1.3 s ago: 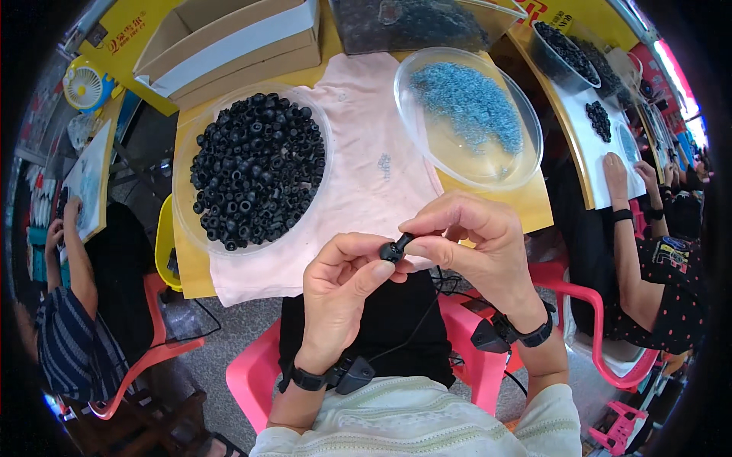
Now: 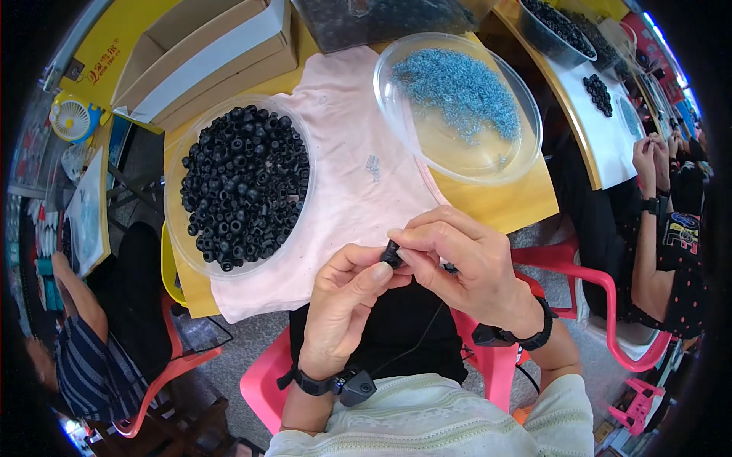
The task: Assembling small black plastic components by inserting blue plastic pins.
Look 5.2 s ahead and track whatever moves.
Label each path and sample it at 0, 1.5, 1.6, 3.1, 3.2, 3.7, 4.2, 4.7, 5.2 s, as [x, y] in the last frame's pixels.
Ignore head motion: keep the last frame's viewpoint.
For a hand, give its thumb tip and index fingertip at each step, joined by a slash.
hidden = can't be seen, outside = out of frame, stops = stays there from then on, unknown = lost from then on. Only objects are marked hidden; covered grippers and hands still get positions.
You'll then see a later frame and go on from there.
left hand: [377, 266]/[382, 251] [386, 271]/[385, 254] [385, 272]/[384, 254] [379, 275]/[382, 258] [379, 276]/[382, 259] [382, 271]/[391, 260] [384, 277]/[400, 263] [366, 266]/[382, 249] [363, 259]/[379, 255]
right hand: [408, 256]/[405, 237] [413, 258]/[411, 246] [413, 259]/[410, 247] [406, 262]/[399, 248] [406, 262]/[400, 247] [405, 275]/[404, 247] [406, 279]/[407, 258] [390, 272]/[389, 251] [389, 269]/[383, 235]

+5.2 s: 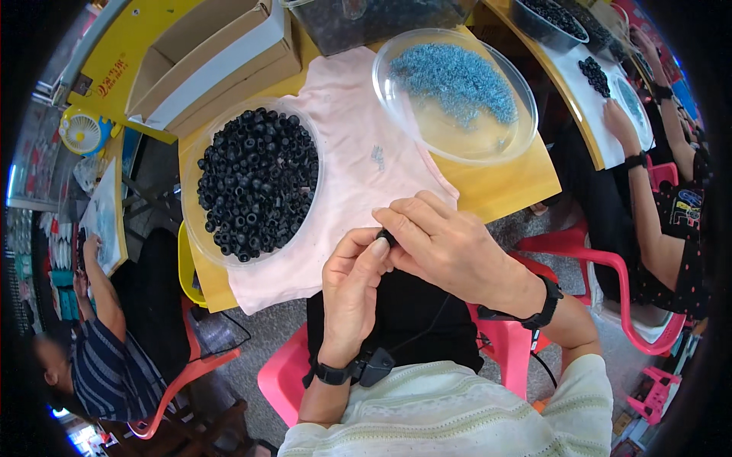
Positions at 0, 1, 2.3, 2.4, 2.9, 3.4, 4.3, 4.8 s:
black round plastic cap: hidden hidden [361, 232] [370, 234] [391, 241] [372, 233] [382, 246] [380, 243]
tiny translucent blue pin: hidden hidden [383, 185] [385, 186] [389, 232] [387, 236] [384, 243] [381, 241]
left hand: [373, 242]/[387, 238] [279, 227]/[287, 213] [354, 243]/[352, 215] [363, 243]/[367, 223] [384, 252]/[382, 231] [364, 238]/[369, 220] [374, 255]/[379, 239] [373, 249]/[375, 235]
right hand: [397, 250]/[389, 217] outside [397, 190]/[394, 180] [395, 193]/[390, 181] [402, 229]/[394, 221] [379, 242]/[373, 223] [295, 183]/[294, 178] [295, 188]/[294, 183]

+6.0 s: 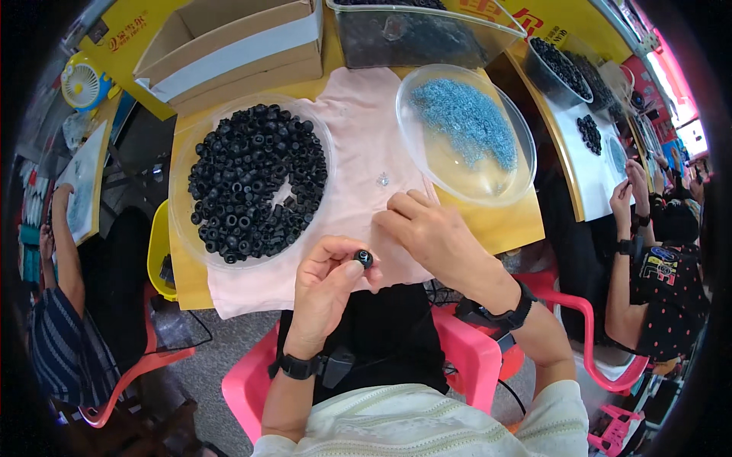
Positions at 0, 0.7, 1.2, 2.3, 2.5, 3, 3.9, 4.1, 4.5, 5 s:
black round plastic cap: [364, 258] [379, 281] [387, 294] [401, 291] [403, 283] [397, 282] [384, 267] [386, 278] [379, 255] hidden
tiny translucent blue pin: [365, 257] [379, 279] hidden hidden hidden hidden hidden hidden hidden hidden
small black plastic insert: hidden [392, 273] [396, 294] [404, 282] [406, 274] hidden hidden hidden hidden hidden
left hand: [354, 264]/[360, 248] [371, 292]/[374, 273] [384, 306]/[383, 287] [384, 295]/[395, 283] [384, 283]/[401, 274] [380, 277]/[400, 270] [373, 271]/[390, 264] [374, 280]/[391, 274] [364, 260]/[380, 258] [245, 229]/[239, 215]
right hand: [399, 236]/[385, 221] [408, 271]/[401, 260] [409, 295]/[403, 283] [408, 301]/[409, 276] [409, 292]/[415, 265] [402, 288]/[410, 271] [391, 280]/[386, 245] [394, 289]/[386, 259] [392, 269]/[379, 234] [440, 6]/[452, 3]

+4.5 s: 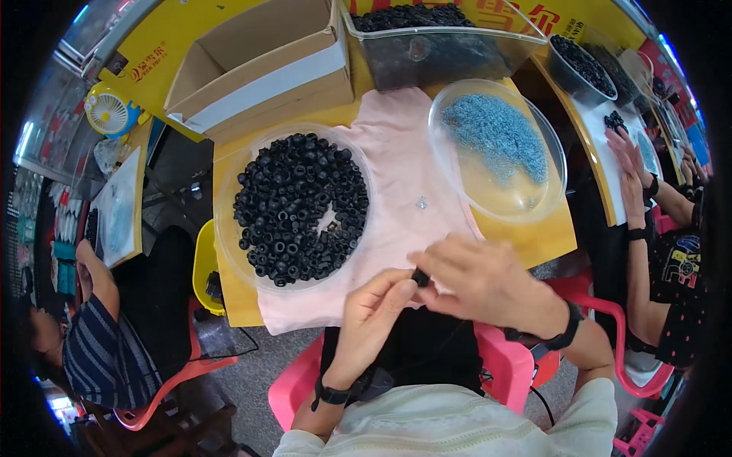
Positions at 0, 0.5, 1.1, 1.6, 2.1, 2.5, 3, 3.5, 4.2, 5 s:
black round plastic cap: hidden hidden hidden [394, 275] [401, 271] [404, 273] [404, 287] [413, 290] [409, 293] [422, 312]
tiny translucent blue pin: hidden hidden hidden hidden hidden hidden hidden [434, 278] [429, 295] [423, 312]
left hand: [405, 283]/[420, 279] [293, 255]/[287, 242] [309, 255]/[300, 232] [400, 282]/[398, 263] [405, 277]/[403, 262] [406, 284]/[400, 268] [399, 296]/[398, 273] [407, 301]/[402, 265] [406, 300]/[396, 273] [412, 319]/[417, 301]
right hand: [432, 289]/[419, 259] [461, 21]/[471, 15] [444, 218]/[438, 209] [436, 231]/[438, 225] [444, 240]/[448, 232] [449, 247]/[448, 235] [448, 252]/[443, 241] [446, 279]/[444, 266] [432, 303]/[419, 284] [340, 215]/[344, 213]

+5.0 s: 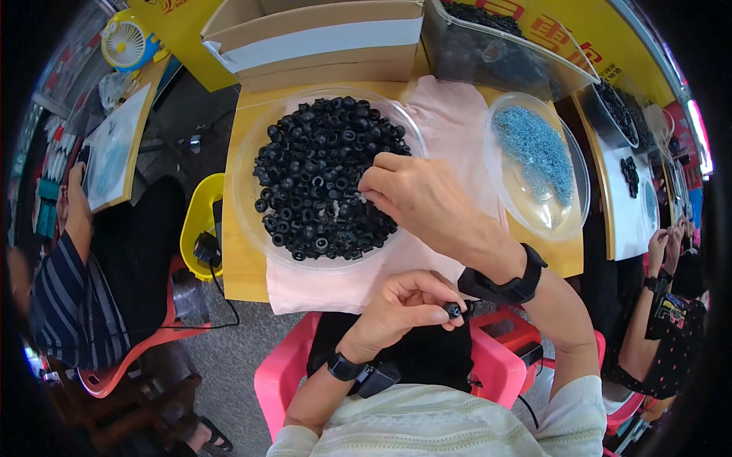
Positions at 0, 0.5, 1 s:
right hand: [380, 194]/[383, 193] [359, 196]/[365, 187] [410, 207]/[412, 196]

